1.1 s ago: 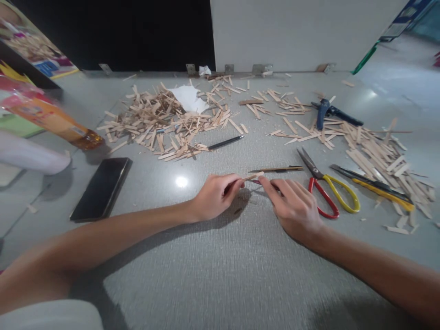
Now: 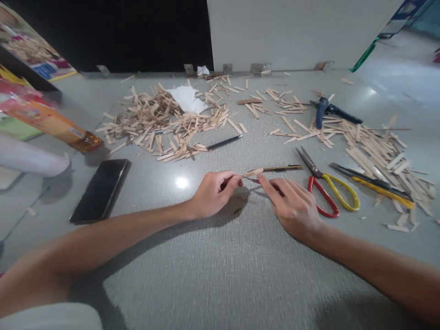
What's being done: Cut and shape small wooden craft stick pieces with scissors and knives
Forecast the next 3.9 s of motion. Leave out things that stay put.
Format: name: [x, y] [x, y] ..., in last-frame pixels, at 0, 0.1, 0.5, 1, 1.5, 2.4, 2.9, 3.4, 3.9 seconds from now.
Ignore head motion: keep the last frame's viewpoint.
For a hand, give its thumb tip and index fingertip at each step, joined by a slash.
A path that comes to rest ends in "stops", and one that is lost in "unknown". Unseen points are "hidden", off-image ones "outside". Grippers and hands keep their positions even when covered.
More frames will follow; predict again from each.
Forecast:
wooden craft stick: [252, 173] [252, 173] [251, 175] [250, 178] [256, 185] [256, 188] [256, 189] [251, 173] [254, 176]
dark red craft knife: [261, 182] [261, 182] [261, 184] [261, 184] [277, 185] [279, 181] [279, 181] [268, 188] [267, 191]
left hand: [241, 176]/[239, 191] [241, 176]/[239, 191] [243, 179]/[239, 192] [244, 180]/[240, 192] [241, 182]/[250, 185] [246, 196]/[255, 188] [245, 194]/[255, 183] [249, 182]/[244, 190] [247, 185]/[247, 189]
right hand: [274, 188]/[254, 175] [275, 187]/[257, 177] [272, 189]/[258, 181] [272, 188]/[258, 181] [264, 186]/[266, 189] [265, 184]/[262, 188] [265, 184]/[263, 189] [266, 185]/[254, 184] [262, 188]/[249, 183]

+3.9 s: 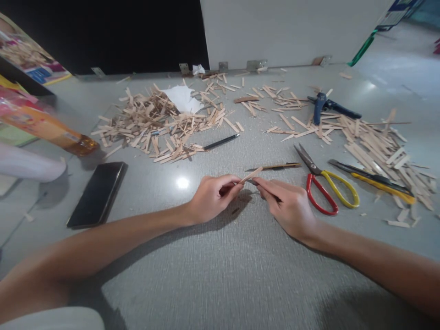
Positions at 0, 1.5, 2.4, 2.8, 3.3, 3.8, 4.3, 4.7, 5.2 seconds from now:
wooden craft stick: [252, 175] [248, 182] [246, 173] [247, 168] [254, 187] [254, 189] [255, 188] [256, 188] [251, 189]
dark red craft knife: [265, 190] [264, 192] [266, 192] [265, 190] [268, 206] [264, 210] stops
left hand: [244, 184]/[245, 189] [245, 184]/[241, 192] [238, 174]/[231, 189] [239, 177]/[240, 185] [252, 198]/[260, 193] [252, 202]/[262, 191] [254, 210]/[260, 203] [253, 203]/[260, 201] [249, 196]/[259, 198]
right hand: [259, 187]/[246, 182] [257, 188]/[246, 186] [257, 188]/[248, 187] [260, 187]/[250, 184] [259, 189]/[253, 184] [260, 191]/[256, 175] [264, 194]/[250, 190] [262, 195]/[255, 200] [261, 194]/[255, 194]

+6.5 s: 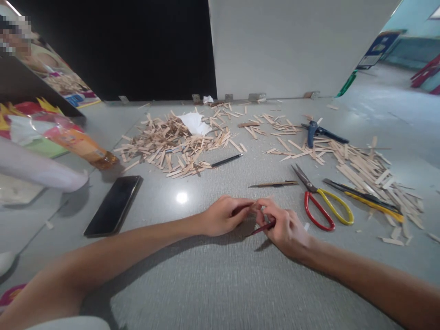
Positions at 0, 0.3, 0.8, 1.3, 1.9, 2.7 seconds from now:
wooden craft stick: [255, 204] [254, 203] [259, 200] [258, 204] [253, 185] [241, 175]
left hand: [252, 209]/[257, 217] [252, 208]/[256, 216] [255, 213]/[259, 216] [257, 217]/[249, 224] [245, 188]/[250, 189] [241, 185]/[235, 189]
right hand: [264, 214]/[261, 224] [261, 208]/[257, 209] [264, 208]/[257, 207] [265, 213]/[260, 223] [267, 218]/[266, 228] [260, 206]/[252, 208]

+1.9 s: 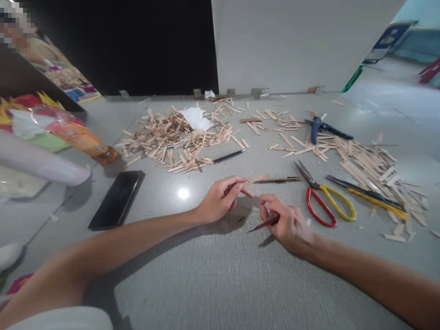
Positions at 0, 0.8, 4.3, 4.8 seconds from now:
wooden craft stick: [254, 181] [242, 170] [266, 196] [264, 192]
dark red craft knife: [265, 224] [266, 217] [262, 212] [262, 212]
scissors with red and yellow handles: [322, 192] [322, 192] [326, 271] [323, 271]
left hand: [247, 184]/[251, 185] [243, 180]/[237, 184] [243, 193]/[251, 196] [248, 191]/[248, 194]
right hand: [268, 213]/[267, 223] [262, 202]/[254, 203] [326, 231]/[347, 323] [316, 246]/[326, 319]

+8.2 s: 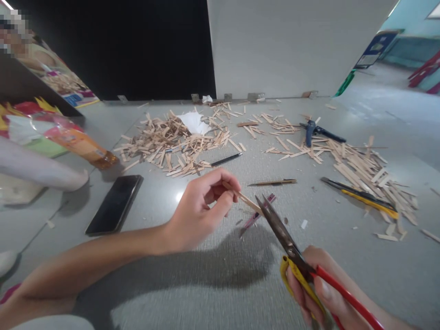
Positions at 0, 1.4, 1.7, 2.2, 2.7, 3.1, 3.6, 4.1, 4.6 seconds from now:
wooden craft stick: [246, 201] [244, 224] [243, 226] [250, 204] [245, 204] [245, 204] [244, 205] [241, 209] [241, 206]
scissors with red and yellow handles: [302, 268] [298, 275] [296, 275] [295, 265] [292, 266] [290, 264] [292, 265] stops
left hand: [235, 195]/[238, 197] [245, 202]/[239, 218] [246, 204]/[238, 220] [250, 186]/[259, 198] [250, 198]/[252, 219] [250, 197]/[251, 217] [253, 199]/[253, 215] [248, 202]/[245, 226] [253, 192]/[251, 214]
right hand: [316, 279]/[299, 305] [302, 282]/[303, 300] [293, 281]/[303, 303] [286, 280]/[308, 293] [291, 273]/[296, 296] [287, 276]/[302, 299] [281, 274]/[313, 297] [290, 272]/[314, 316] [298, 268]/[294, 292]

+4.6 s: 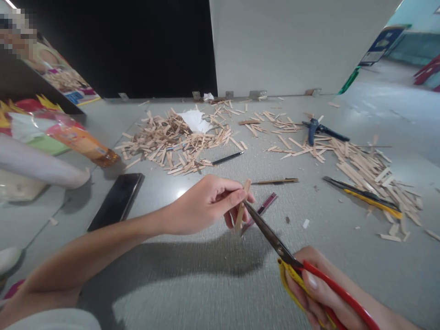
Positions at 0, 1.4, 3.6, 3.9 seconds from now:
wooden craft stick: [243, 205] [247, 179] [240, 181] [238, 174]
scissors with red and yellow handles: [296, 267] [305, 257] [298, 261] [297, 261]
left hand: [256, 191]/[253, 213] [243, 188]/[250, 194] [248, 192]/[241, 196] [244, 186]/[245, 189]
right hand: [300, 268]/[296, 291] [316, 262]/[298, 282] [306, 267]/[298, 295] [303, 263]/[296, 294]

